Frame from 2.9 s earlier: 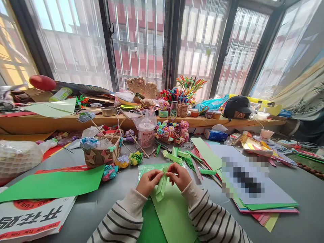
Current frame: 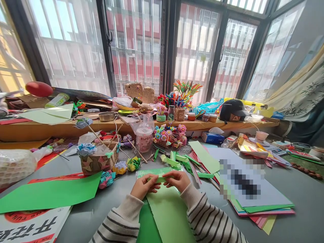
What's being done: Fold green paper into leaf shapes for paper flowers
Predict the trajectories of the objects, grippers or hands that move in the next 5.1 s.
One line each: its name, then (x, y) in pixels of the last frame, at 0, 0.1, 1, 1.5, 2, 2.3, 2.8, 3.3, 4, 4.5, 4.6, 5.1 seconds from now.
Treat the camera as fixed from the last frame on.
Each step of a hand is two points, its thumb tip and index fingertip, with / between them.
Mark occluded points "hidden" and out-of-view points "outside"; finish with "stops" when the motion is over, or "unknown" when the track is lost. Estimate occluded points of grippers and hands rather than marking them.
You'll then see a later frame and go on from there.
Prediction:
small folded light green paper leaf: (161, 179) (161, 180) (162, 178) (162, 180) (161, 179) (162, 178) (163, 175) (162, 176) (176, 166) stops
light green paper sheet: (170, 215) (170, 215) (170, 215) (170, 215) (170, 215) (170, 215) (170, 215) (170, 215) (170, 215) (170, 215) (170, 215) (167, 200)
left hand: (159, 177)/(158, 179) (160, 178)/(158, 179) (159, 180)/(158, 178) (161, 183)/(165, 179) (157, 184)/(158, 185) (155, 182)/(156, 185) (159, 178)/(159, 179) (160, 180)/(159, 180) (164, 195)/(164, 181) (159, 188)/(161, 180) (160, 187)/(159, 179) (158, 190)/(153, 179)
right hand: (165, 179)/(163, 178) (164, 181)/(162, 179) (166, 178)/(167, 180) (163, 183)/(162, 182) (166, 181)/(169, 184) (169, 180)/(171, 182) (168, 178)/(167, 181) (165, 179)/(165, 182) (182, 167)/(179, 168) (180, 172)/(174, 168) (181, 170)/(175, 166) (170, 191)/(170, 184)

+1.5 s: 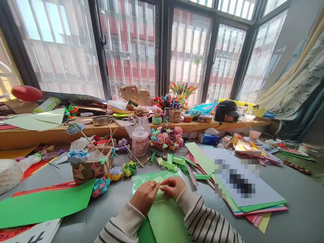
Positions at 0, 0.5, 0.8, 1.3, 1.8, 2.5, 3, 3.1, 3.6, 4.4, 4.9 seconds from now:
small folded light green paper leaf: (159, 184) (158, 183) (159, 182) (159, 180) (158, 181) (173, 169) (173, 167) (173, 167) (173, 167) hidden hidden
light green paper sheet: (167, 218) (167, 218) (167, 218) (167, 218) (167, 218) (167, 218) (167, 218) (167, 218) (163, 207) (157, 186) (161, 169)
left hand: (158, 187)/(162, 183) (153, 188)/(155, 190) (151, 187)/(153, 189) (156, 183)/(156, 183) (156, 184)/(156, 184) (161, 200)/(161, 185) (156, 193)/(158, 184) (157, 192)/(156, 183) (155, 195)/(150, 183) (153, 182)/(155, 184) (152, 181)/(151, 184)
right hand: (160, 187)/(159, 186) (163, 185)/(166, 187) (166, 183)/(168, 186) (165, 181)/(164, 185) (162, 183)/(162, 186) (179, 170)/(176, 171) (177, 175)/(171, 171) (178, 172)/(172, 169) (167, 196)/(167, 188) (168, 175)/(171, 175) (175, 168)/(172, 161)

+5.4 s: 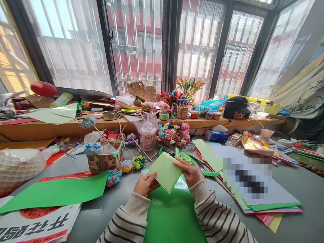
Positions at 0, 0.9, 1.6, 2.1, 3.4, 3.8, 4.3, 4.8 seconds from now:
light green paper sheet: (166, 171) (172, 182) (173, 183) (173, 182) (172, 181) (168, 176) (174, 177) (171, 205)
left hand: (159, 171)/(159, 174) (163, 177)/(162, 176) (164, 176)/(162, 175) (163, 176)/(161, 175) (160, 174)/(158, 172) (158, 172)/(155, 169) (163, 178)/(160, 180) (168, 182)/(167, 184)
right hand: (183, 170)/(173, 162) (175, 173)/(173, 170) (176, 172)/(174, 171) (178, 169)/(179, 171) (178, 169)/(179, 171) (177, 170)/(178, 172) (181, 165)/(180, 168) (171, 184)/(171, 186)

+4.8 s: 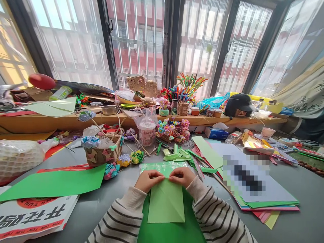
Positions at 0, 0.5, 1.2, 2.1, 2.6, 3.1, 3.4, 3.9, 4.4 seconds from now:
light green paper sheet: (167, 199) (166, 197) (168, 202) (171, 193) (171, 197) (165, 190) (167, 193) (168, 196) (167, 192)
left hand: (165, 177)/(165, 179) (164, 174)/(163, 176) (165, 177)/(165, 180) (161, 173)/(159, 175) (165, 177)/(164, 179) (158, 171)/(158, 173) (160, 173)/(159, 175) (162, 176)/(162, 177) (160, 173)/(160, 175)
right hand: (169, 179)/(168, 181) (172, 175)/(172, 176) (169, 176)/(168, 178) (173, 170)/(173, 173) (169, 175)/(168, 178) (177, 169)/(176, 172) (174, 168)/(173, 169) (169, 177)/(168, 178) (178, 169)/(176, 172)

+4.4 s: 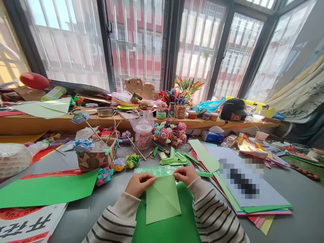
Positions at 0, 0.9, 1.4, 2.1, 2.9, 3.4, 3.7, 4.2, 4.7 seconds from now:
light green paper sheet: (163, 198) (165, 199) (162, 197) (167, 197) (164, 169) (166, 172) (166, 174) (165, 172) (162, 167)
left hand: (156, 178)/(156, 181) (156, 179)/(156, 180) (156, 179)/(157, 180) (156, 177)/(155, 178) (161, 181)/(158, 182) (161, 181)/(160, 183) (161, 183)/(160, 188) (157, 177)/(156, 178) (153, 173)/(151, 173)
right hand: (174, 174)/(172, 177) (169, 178)/(167, 180) (175, 169)/(174, 170) (170, 176)/(170, 178) (177, 164)/(176, 165) (174, 167)/(174, 170) (176, 165)/(176, 167) (175, 167)/(175, 169) (174, 167)/(175, 172)

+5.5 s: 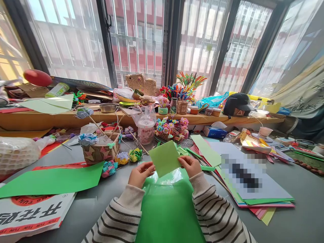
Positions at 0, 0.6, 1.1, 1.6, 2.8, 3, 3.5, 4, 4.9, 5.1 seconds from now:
left hand: (155, 165)/(151, 161) (160, 171)/(166, 167) (156, 168)/(161, 165) (157, 168)/(162, 165) (155, 169)/(160, 165) (159, 172)/(166, 168) (154, 168)/(158, 162) (154, 169)/(160, 165) (153, 169)/(159, 165) (149, 165)/(152, 161)
right hand: (179, 158)/(178, 159) (169, 169)/(166, 166) (181, 159)/(178, 156) (174, 164)/(170, 163) (175, 164)/(172, 157) (168, 169)/(164, 167) (171, 166)/(167, 164) (172, 165)/(168, 161) (170, 168)/(166, 165) (172, 165)/(168, 163)

